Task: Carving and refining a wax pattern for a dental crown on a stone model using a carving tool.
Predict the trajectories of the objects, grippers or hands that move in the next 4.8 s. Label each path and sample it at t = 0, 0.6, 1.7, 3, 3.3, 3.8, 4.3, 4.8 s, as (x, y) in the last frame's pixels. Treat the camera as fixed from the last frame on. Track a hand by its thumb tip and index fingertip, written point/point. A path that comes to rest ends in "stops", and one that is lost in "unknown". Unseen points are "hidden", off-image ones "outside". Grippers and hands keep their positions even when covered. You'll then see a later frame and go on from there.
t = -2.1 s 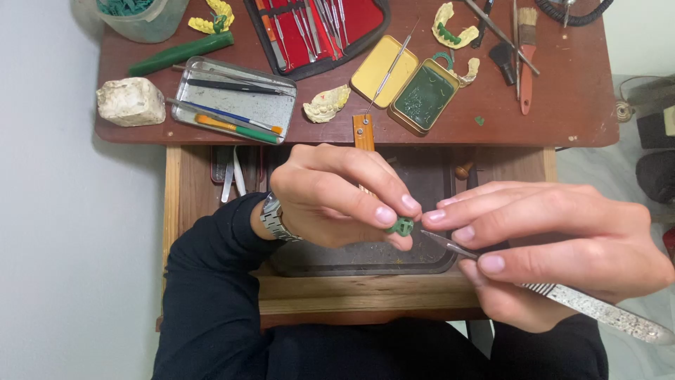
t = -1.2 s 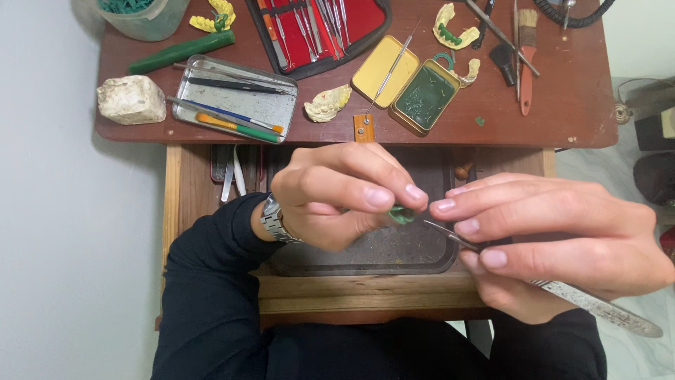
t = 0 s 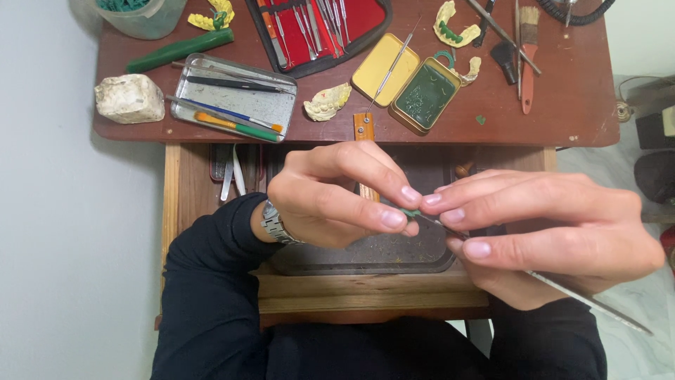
right hand: (451, 265)/(468, 254) (457, 274)/(470, 254) (447, 263)/(468, 252) (441, 266)/(465, 255) (444, 274)/(467, 255) (456, 264)/(470, 256) (459, 277)/(467, 258) (457, 279)/(463, 260)

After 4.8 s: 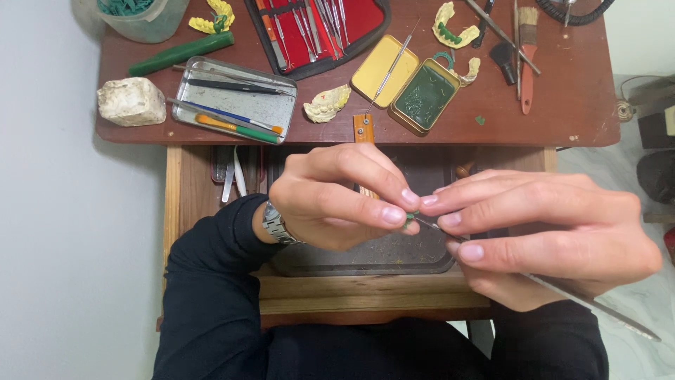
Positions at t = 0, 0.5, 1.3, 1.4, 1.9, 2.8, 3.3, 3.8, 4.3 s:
steel carving scalpel: (536, 279) (532, 282) (536, 276) (538, 278) (538, 281) (536, 281) (535, 279) (536, 279) (561, 265)
left hand: (412, 225)/(400, 218) (411, 224)/(398, 216) (410, 227)/(398, 216) (410, 228)/(399, 218) (414, 225)/(403, 218) (413, 226)/(402, 216) (414, 226)/(404, 216) (416, 223)/(403, 216) (407, 224)/(386, 224)
right hand: (458, 278)/(463, 259) (444, 266)/(460, 258) (458, 273)/(468, 254) (456, 272)/(467, 257) (454, 263)/(468, 258) (455, 264)/(466, 260) (456, 265)/(466, 258) (455, 265)/(466, 253) (488, 255)/(514, 263)

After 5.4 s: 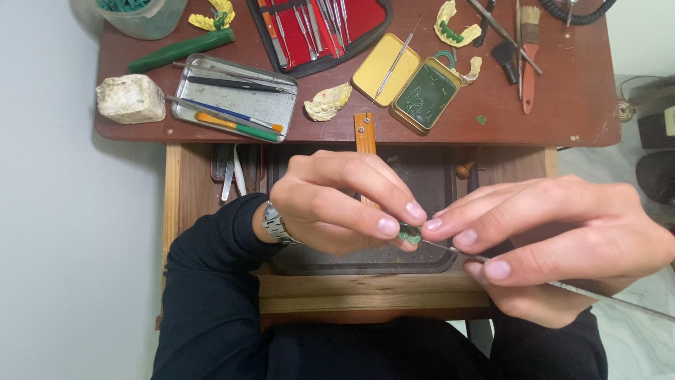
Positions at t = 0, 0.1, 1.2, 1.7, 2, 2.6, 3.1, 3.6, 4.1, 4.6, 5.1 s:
small green wax crown pattern: (409, 234) (410, 234) (412, 224) (411, 221) (405, 231) (399, 235) stops
steel carving scalpel: (551, 282) (550, 283) (539, 309) (514, 325) (503, 325) (497, 325) (493, 324) (480, 321) (485, 324) stops
left hand: (407, 239)/(390, 229) (405, 236)/(391, 230) (407, 232)/(397, 218) (411, 232)/(401, 241) (397, 241)/(393, 242) (390, 238)/(388, 239) (389, 241)/(385, 239) (391, 237)/(386, 237) (389, 241)/(383, 242) (390, 243)/(385, 243) (397, 241)/(390, 239)
right hand: (477, 269)/(492, 277) (477, 272)/(491, 277) (468, 314)/(478, 294) (443, 306)/(460, 295) (437, 299)/(451, 296) (430, 292)/(451, 294) (428, 291)/(447, 292) (420, 302)/(438, 294) (426, 303)/(445, 293) (427, 303)/(447, 292) (426, 302)/(441, 293)

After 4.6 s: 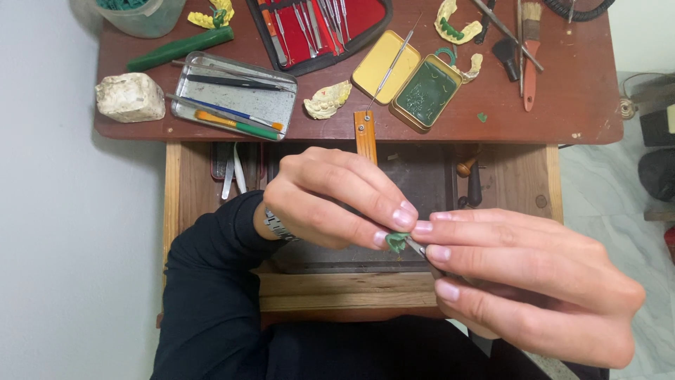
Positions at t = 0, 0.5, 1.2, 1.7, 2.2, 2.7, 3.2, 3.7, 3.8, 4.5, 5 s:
steel carving scalpel: (488, 325) (489, 322) (494, 318) (513, 322) (518, 322) (520, 319) (519, 317) (519, 316) (522, 318) (534, 307) (534, 313)
left hand: (389, 241)/(384, 242) (396, 239)/(388, 238) (401, 232)/(389, 238) (404, 235)/(392, 239) (403, 238)/(395, 240) (400, 235)/(394, 240) (406, 238)/(391, 238) (405, 238)/(391, 238) (404, 240)/(392, 239) (399, 241)/(389, 242) (397, 239)/(386, 238)
right hand: (426, 302)/(446, 291) (425, 302)/(440, 293) (419, 298)/(439, 294) (449, 304)/(466, 291) (440, 282)/(461, 288) (441, 283)/(457, 285) (442, 280)/(458, 280) (443, 283)/(457, 281) (446, 285)/(461, 284) (455, 296)/(464, 284) (461, 308)/(474, 289)

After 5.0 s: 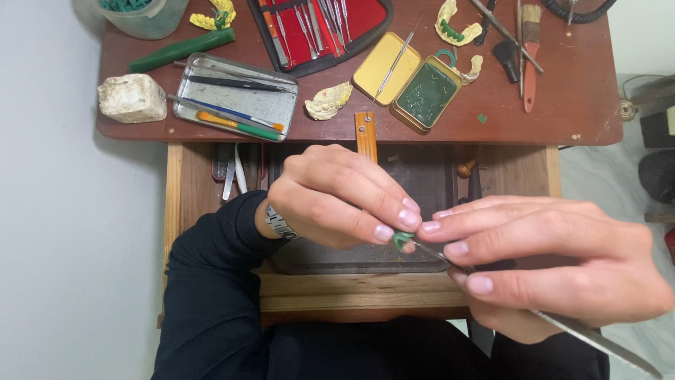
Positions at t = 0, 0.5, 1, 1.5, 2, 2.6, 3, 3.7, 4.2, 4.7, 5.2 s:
small green wax crown pattern: (401, 240) (402, 240) (400, 236) (400, 239) (399, 237) (403, 222) (412, 229) (396, 230) stops
steel carving scalpel: (536, 312) (520, 316) (516, 313) (521, 312) (520, 312) (553, 303) (531, 315) (493, 329) (486, 335) stops
left hand: (399, 239)/(388, 238) (399, 230)/(390, 237) (398, 235)/(386, 234) (396, 232)/(388, 233) (396, 231)/(388, 232) (400, 239)/(377, 207) (403, 245)/(397, 225) (383, 234)/(404, 218) (383, 220)/(405, 215) (388, 217)/(407, 215) (386, 224)/(407, 219)
right hand: (462, 308)/(476, 289) (439, 289)/(457, 286) (442, 285)/(458, 282) (442, 279)/(455, 282) (438, 276)/(455, 282) (476, 293)/(498, 281) (466, 299)/(480, 297) (436, 320)/(451, 317) (438, 329)/(443, 326) (428, 327)/(433, 325) (422, 324)/(428, 322)

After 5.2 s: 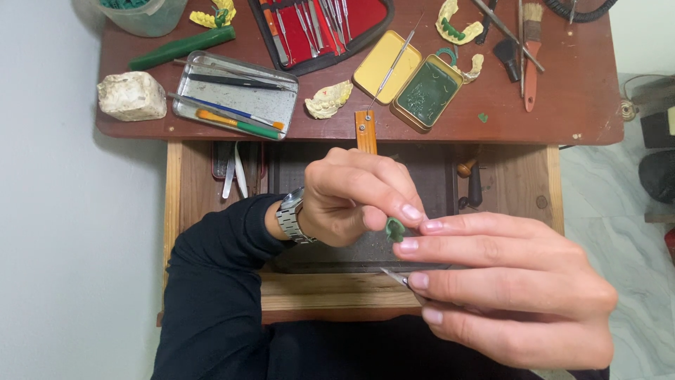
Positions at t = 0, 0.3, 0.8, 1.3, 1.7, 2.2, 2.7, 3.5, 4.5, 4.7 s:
small green wax crown pattern: (394, 229) (395, 223) (376, 132) (375, 120) (327, 101) (344, 100) (399, 131) (433, 180) (429, 218) (430, 220)
steel carving scalpel: (481, 334) (487, 326) (559, 48) (502, 60) (485, 62) stops
pale yellow stone dental model: (328, 100) (328, 100) (328, 100) (322, 102) (318, 103) (313, 105) (397, 143) (404, 192) (379, 237) (384, 241)
left hand: (386, 224)/(407, 219) (386, 224)/(402, 205) (372, 159)/(362, 124) (377, 146)/(360, 109) (336, 120)/(308, 94) (347, 111)/(331, 87) (391, 143)/(389, 126) (418, 223)/(428, 171) (418, 249)/(374, 209) (417, 254)/(393, 226)
right hand: (422, 324)/(428, 322) (432, 316)/(436, 313) (526, 32)/(532, 13) (512, 46)/(495, 33) (460, 54)/(454, 40) (346, 99)/(344, 81) (397, 149)/(410, 109) (439, 205)/(464, 151) (428, 245)/(444, 203) (416, 241)/(440, 205)

